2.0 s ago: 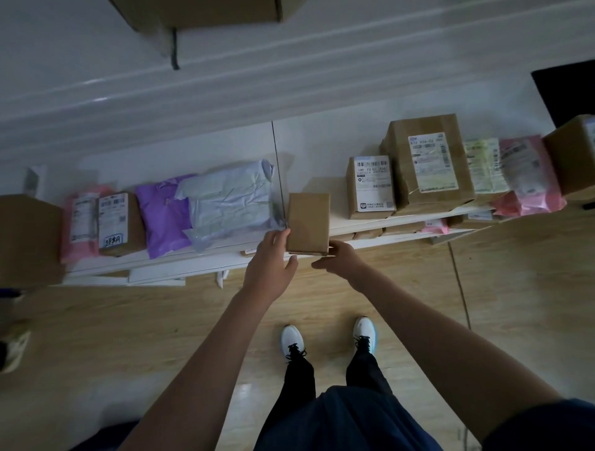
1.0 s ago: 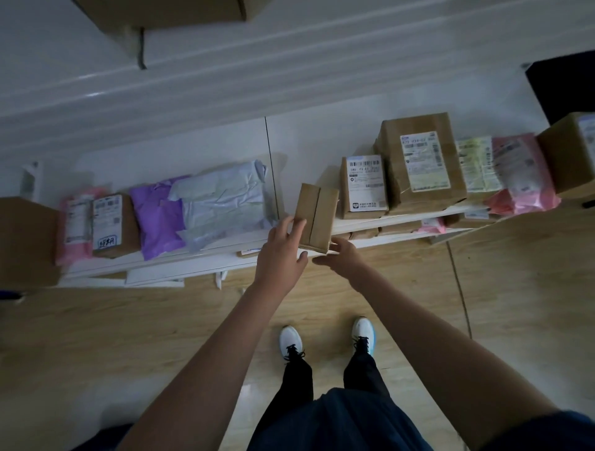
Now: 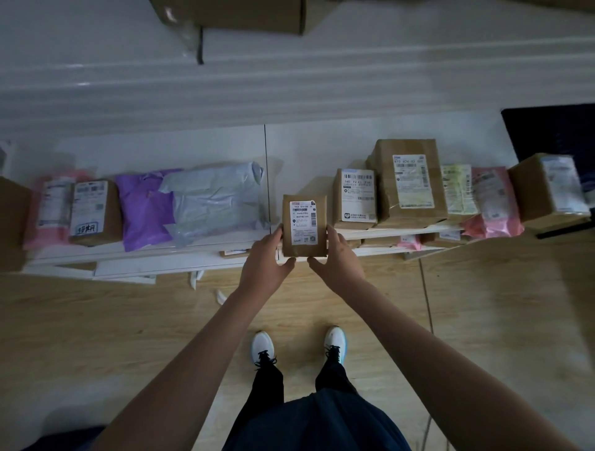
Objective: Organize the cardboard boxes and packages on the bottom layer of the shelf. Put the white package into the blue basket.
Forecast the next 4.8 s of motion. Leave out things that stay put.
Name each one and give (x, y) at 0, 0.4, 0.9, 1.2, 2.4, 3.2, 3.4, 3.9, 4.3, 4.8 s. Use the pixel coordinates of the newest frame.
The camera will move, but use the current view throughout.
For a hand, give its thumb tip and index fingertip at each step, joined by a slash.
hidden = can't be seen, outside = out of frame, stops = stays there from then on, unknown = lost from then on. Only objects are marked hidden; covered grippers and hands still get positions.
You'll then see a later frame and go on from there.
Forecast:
small brown cardboard box: (304, 225) (305, 204) (307, 211) (298, 227) (315, 207) stops
white plastic mailer package: (216, 202) (216, 202) (216, 202) (216, 202) (216, 202) (216, 204) (219, 216) (232, 223) (240, 201) (215, 195)
left hand: (295, 259)/(288, 226) (287, 253)/(269, 203) (292, 253)/(278, 211) (290, 259)/(284, 230) (222, 275)/(215, 257) (186, 246)/(177, 226) (189, 256)/(176, 235) (205, 267)/(196, 249) (236, 253)/(228, 244) (221, 251)/(207, 206)
right hand: (309, 260)/(325, 226) (318, 250)/(339, 198) (315, 252)/(334, 206) (310, 252)/(319, 221) (280, 273)/(293, 251) (245, 240)/(262, 219) (244, 257)/(262, 238) (254, 254)/(268, 241) (253, 238)/(261, 216) (226, 248)/(229, 224)

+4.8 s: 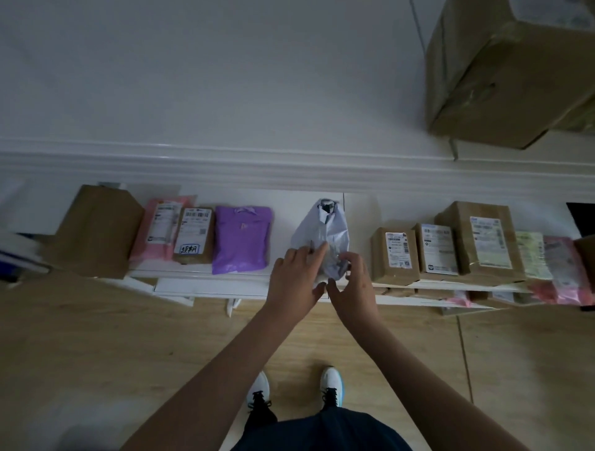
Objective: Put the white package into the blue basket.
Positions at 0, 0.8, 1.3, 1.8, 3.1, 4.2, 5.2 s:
white plastic mailer package: (324, 234) (270, 253) (317, 258) (317, 258) (479, 253) outside outside
left hand: (324, 285)/(320, 244) (244, 291)/(232, 272) (295, 291)/(281, 278) (299, 291)/(280, 273) (440, 300)/(435, 249) outside outside
right hand: (329, 283)/(339, 262) (289, 290)/(306, 258) (334, 290)/(354, 266) (336, 292)/(357, 260) (506, 339)/(594, 298) outside outside

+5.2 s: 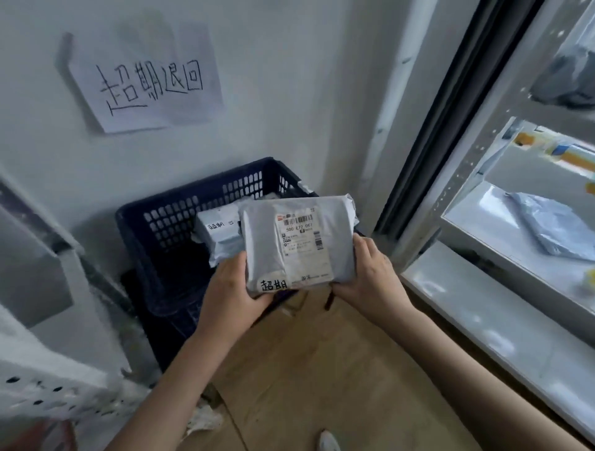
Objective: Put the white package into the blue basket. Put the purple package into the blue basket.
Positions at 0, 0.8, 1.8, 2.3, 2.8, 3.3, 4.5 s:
white plastic mailer package: (298, 243) (241, 224) (231, 221) (229, 217) (229, 217) (229, 217) hidden
left hand: (277, 291)/(255, 256) (232, 232)/(220, 219) (226, 227)/(195, 208) (243, 233)/(208, 224) (207, 340)/(165, 338) outside unknown
right hand: (322, 280)/(347, 231) (264, 215)/(265, 188) (267, 205)/(260, 178) (276, 217)/(262, 189) (242, 281)/(220, 251) outside unknown

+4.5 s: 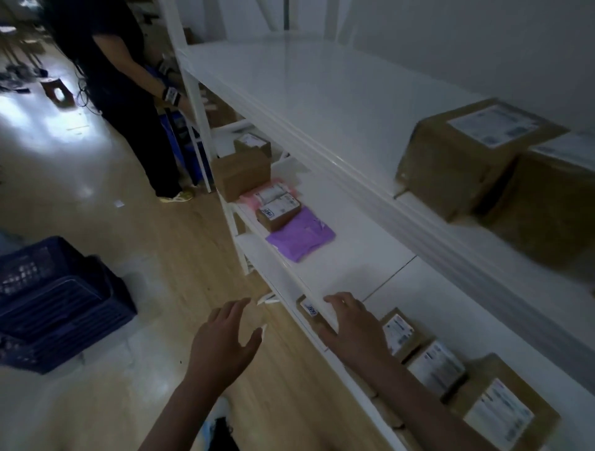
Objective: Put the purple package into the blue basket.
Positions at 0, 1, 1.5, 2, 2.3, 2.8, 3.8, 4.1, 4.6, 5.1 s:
purple plastic mailer package: (301, 234) (301, 234) (300, 237) (300, 253) (317, 258) (315, 234) (307, 249) (298, 254) (299, 253) (317, 270)
left hand: (261, 332)/(250, 308) (245, 230)/(250, 223) (267, 243)/(270, 238) (264, 257)/(269, 250) (280, 272)/(285, 264) (288, 267)/(295, 260) (283, 263)/(284, 248) (277, 267)/(277, 256) (281, 255)/(280, 250) (287, 267)/(286, 255)
right hand: (318, 320)/(324, 297) (282, 260)/(300, 261) (288, 256)/(294, 261) (277, 269)/(279, 275) (297, 272)/(302, 275) (293, 252)/(307, 244) (290, 275)/(319, 266) (285, 273)/(304, 275) (290, 266)/(305, 268) (295, 287)/(318, 293)

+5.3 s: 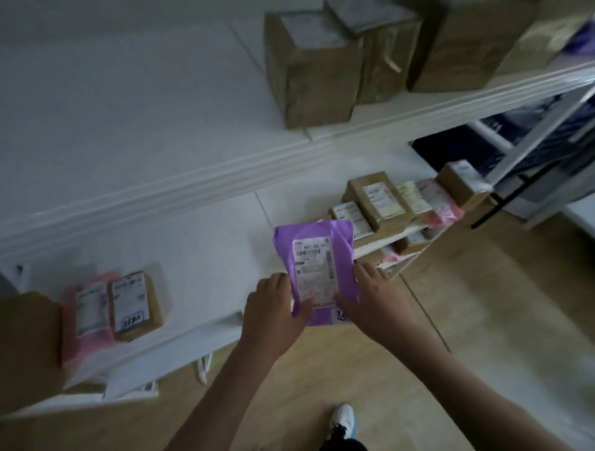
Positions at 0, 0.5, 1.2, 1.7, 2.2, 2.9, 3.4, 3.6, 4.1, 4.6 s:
purple plastic mailer package: (316, 272) (526, 259) outside outside (563, 78) (497, 108) (479, 122) (473, 124) (495, 111) (537, 100)
left hand: (313, 299)/(294, 290) (506, 276)/(485, 263) outside outside (554, 92)/(544, 96) (490, 124)/(479, 130) (479, 136)/(465, 140) (477, 137)/(461, 141) (498, 120)/(483, 122) (554, 114)/(539, 113)
right hand: (338, 295)/(350, 277) (543, 285)/(550, 275) outside outside (570, 85)/(566, 85) (512, 116)/(509, 117) (489, 132)/(487, 134) (483, 136)/(478, 136) (507, 128)/(496, 122) (565, 107)/(552, 100)

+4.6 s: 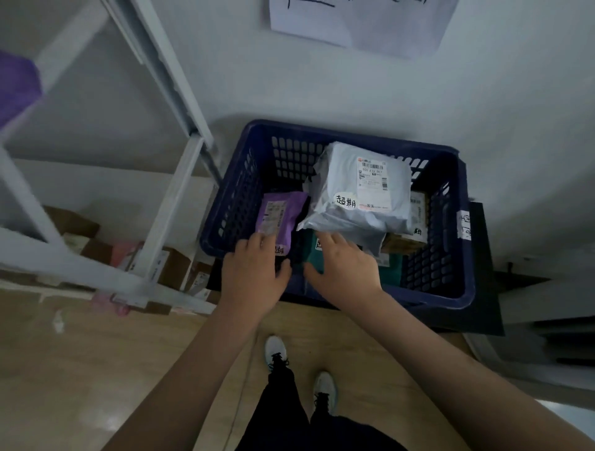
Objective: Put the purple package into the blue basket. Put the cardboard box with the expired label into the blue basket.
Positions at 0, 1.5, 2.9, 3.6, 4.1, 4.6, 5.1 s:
left hand: (286, 259)/(272, 244) outside outside outside outside outside outside
right hand: (305, 259)/(317, 233) outside outside outside outside outside outside

